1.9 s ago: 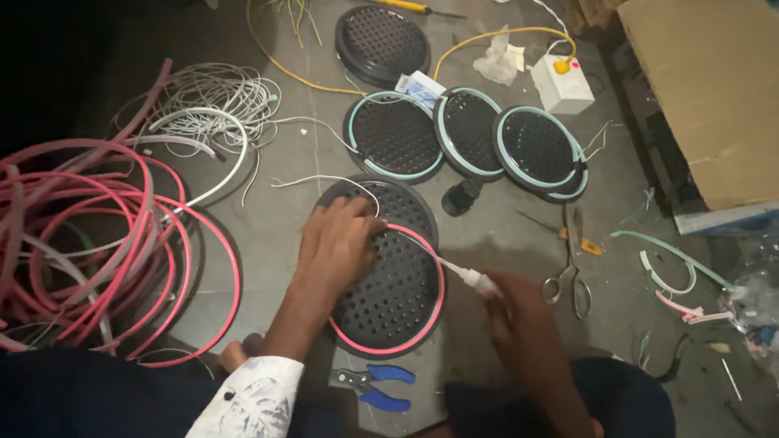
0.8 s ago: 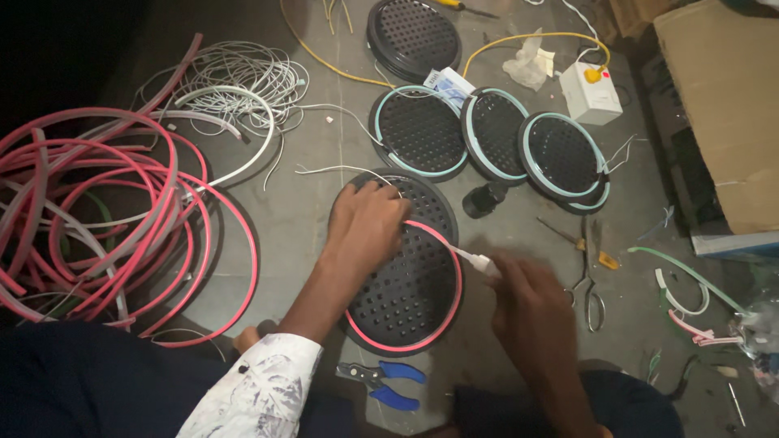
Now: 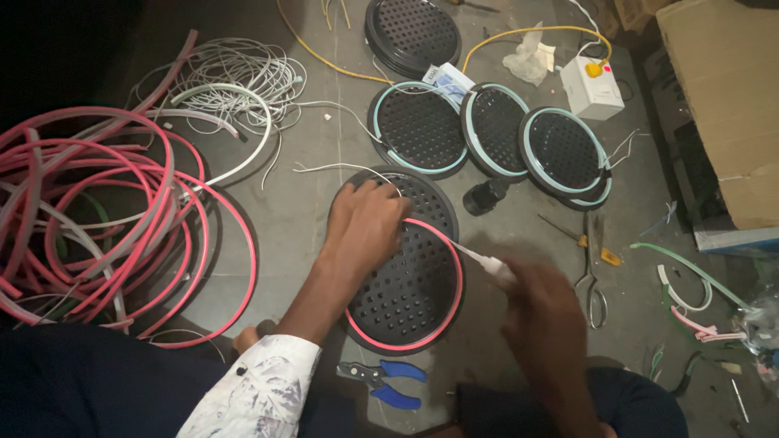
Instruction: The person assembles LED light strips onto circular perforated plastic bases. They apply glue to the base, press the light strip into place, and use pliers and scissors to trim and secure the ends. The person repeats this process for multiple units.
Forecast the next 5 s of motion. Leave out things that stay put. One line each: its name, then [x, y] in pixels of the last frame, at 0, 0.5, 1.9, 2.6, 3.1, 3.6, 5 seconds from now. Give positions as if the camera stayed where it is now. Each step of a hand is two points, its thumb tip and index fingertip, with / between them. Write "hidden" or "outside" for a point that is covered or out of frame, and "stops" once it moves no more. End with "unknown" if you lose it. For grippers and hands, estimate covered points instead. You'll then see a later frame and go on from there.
white glue bottle: [497, 269] [519, 295] [507, 295] [564, 238] [526, 257] stops
pink LED strip with wire: [460, 277] [459, 278] [460, 281] [460, 281] [460, 284] [460, 279] [459, 295]
left hand: [391, 222]/[399, 215] [392, 225]/[402, 211] [393, 225]/[404, 213] [393, 226]/[404, 211] [395, 220]/[403, 211] [386, 227]/[399, 206] [380, 215]/[377, 212]
right hand: [516, 293]/[507, 259] [527, 310]/[530, 288] [514, 314]/[520, 290] [565, 249]/[576, 232] [528, 259]/[537, 249] [523, 278]/[526, 279] [434, 237]/[431, 221]

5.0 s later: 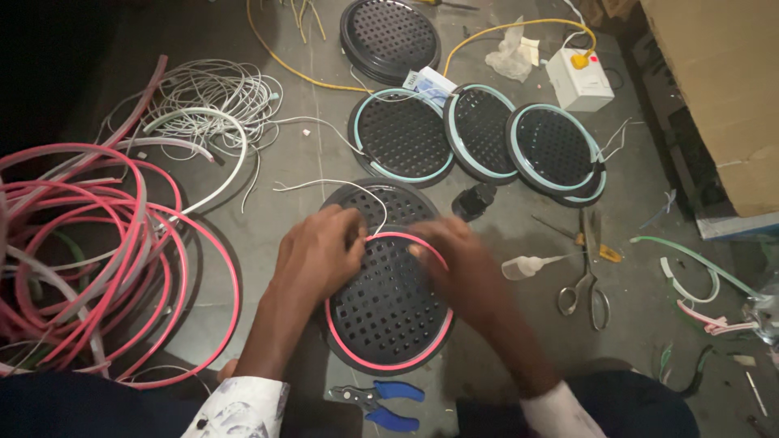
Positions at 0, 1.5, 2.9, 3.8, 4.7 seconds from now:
black perforated round base: [388, 302] [391, 294] [571, 138] stops
pink LED strip with wire: [449, 311] [453, 296] [601, 141] stops
black perforated round base: [385, 211] [385, 211] [382, 233] [389, 240] [389, 240]
pink LED strip with wire: hidden hidden hidden [454, 262] [488, 377]
left hand: [361, 236]/[358, 233] [342, 225]/[328, 224] [331, 213]/[312, 205] [440, 337]/[428, 305] [403, 435]/[396, 412]
right hand: [417, 255]/[414, 239] [465, 302]/[463, 288] [629, 150]/[629, 151] [476, 259]/[421, 267] [380, 351]/[375, 340]

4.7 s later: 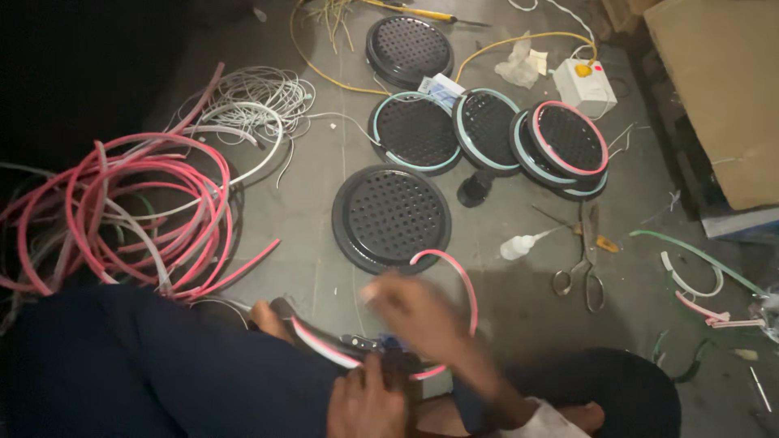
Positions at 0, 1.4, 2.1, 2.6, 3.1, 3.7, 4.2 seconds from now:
pink LED strip with wire: [469, 335] [432, 335] [428, 333] [424, 336] [421, 338] [420, 243] [385, 230]
left hand: [395, 387]/[390, 368] [344, 303]/[349, 301] [353, 306]/[354, 318] [348, 305]/[345, 325] [308, 296]/[308, 297] [330, 352]/[345, 351] [371, 415]/[376, 412]
right hand: [372, 300]/[371, 295] [443, 333]/[419, 331] [438, 330]/[415, 332] [436, 333]/[411, 337] [434, 336]/[410, 338] [464, 235]/[433, 229] [403, 304]/[385, 297]

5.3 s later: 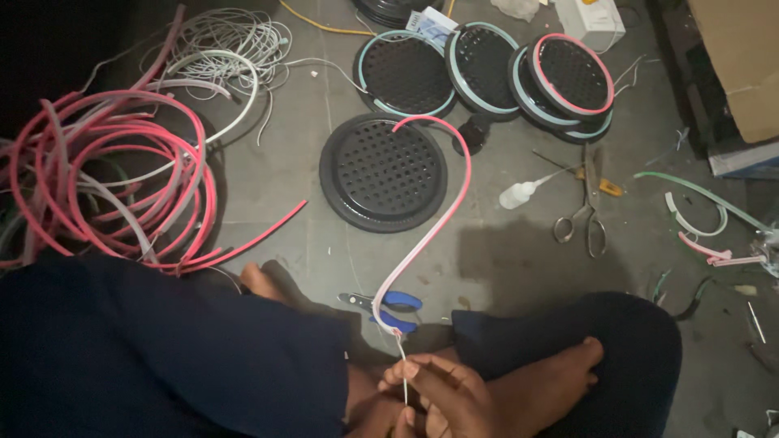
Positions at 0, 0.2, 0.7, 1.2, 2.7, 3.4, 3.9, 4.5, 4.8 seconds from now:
pink LED strip with wire: [446, 217] [445, 219] [447, 216] [449, 214] [449, 224] [431, 244] [432, 245] [427, 251] [421, 253]
left hand: [405, 398]/[410, 402] [415, 404]/[418, 408] [413, 402]/[413, 402] [408, 399]/[408, 393] [452, 325]/[456, 301] [435, 345]/[452, 312] [442, 350]/[454, 326] [443, 362]/[448, 338] [442, 368]/[443, 338]
right hand: [413, 378]/[401, 369] [426, 363]/[413, 358] [416, 397]/[400, 387] [428, 363]/[411, 374] [486, 315]/[483, 347] [502, 340]/[496, 338] [508, 351]/[498, 340] [485, 362]/[495, 345] [486, 368]/[491, 347]

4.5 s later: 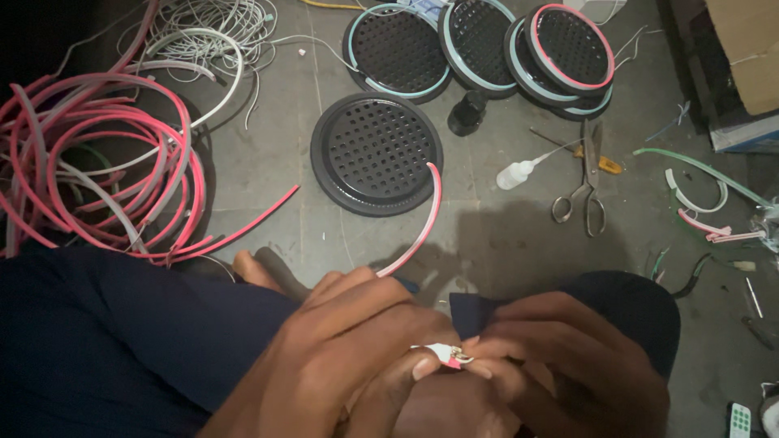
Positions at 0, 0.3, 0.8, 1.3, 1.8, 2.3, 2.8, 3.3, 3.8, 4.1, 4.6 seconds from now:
pink LED strip with wire: [415, 243] [409, 246] [389, 250] [384, 251] [384, 252] [357, 313] [306, 75] [340, 236] [368, 236] [379, 212] outside
left hand: [434, 370]/[440, 342] [434, 376]/[435, 342] [436, 386]/[434, 348] [422, 391]/[438, 360] [418, 390]/[434, 358] [331, 336]/[343, 305] [233, 107]/[238, 79] [310, 241]/[317, 222] [355, 249]/[353, 239] [353, 241]/[350, 224] [244, 47]/outside
right hand: [480, 361]/[490, 343] [481, 367]/[486, 344] [478, 376]/[485, 355] [479, 382]/[488, 363] [482, 382]/[486, 363] [570, 359]/[575, 335] [598, 198]/[606, 181] [438, 148]/[451, 141] [391, 183]/[397, 199] [444, 132]/[437, 127] [493, 54]/[507, 29]

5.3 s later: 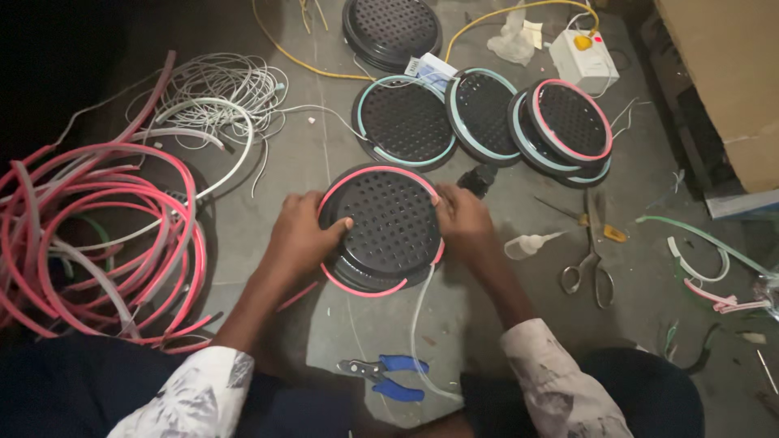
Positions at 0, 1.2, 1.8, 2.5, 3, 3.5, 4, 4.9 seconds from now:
white glue bottle: [525, 247] [525, 247] [525, 247] [525, 247] [525, 247] [524, 256] [522, 215] [496, 242]
black perforated round base: [381, 225] [385, 283] [393, 283] stops
pink LED strip with wire: [365, 169] [356, 222] [334, 228] [290, 386] [288, 386] [290, 386] [358, 398] [290, 385]
left hand: [346, 222]/[325, 201] [340, 234]/[338, 226] [323, 233]/[309, 217] [374, 223]/[381, 211] [379, 220]/[385, 212] [378, 222]/[380, 214] [379, 221]/[386, 207] [383, 218]/[383, 206]
right hand: [436, 198]/[438, 187] [441, 225]/[437, 218] [426, 236]/[421, 216] [406, 222]/[395, 208] [517, 294]/[517, 285] [521, 265]/[528, 244] [510, 234]/[511, 206] [497, 254]/[496, 226]

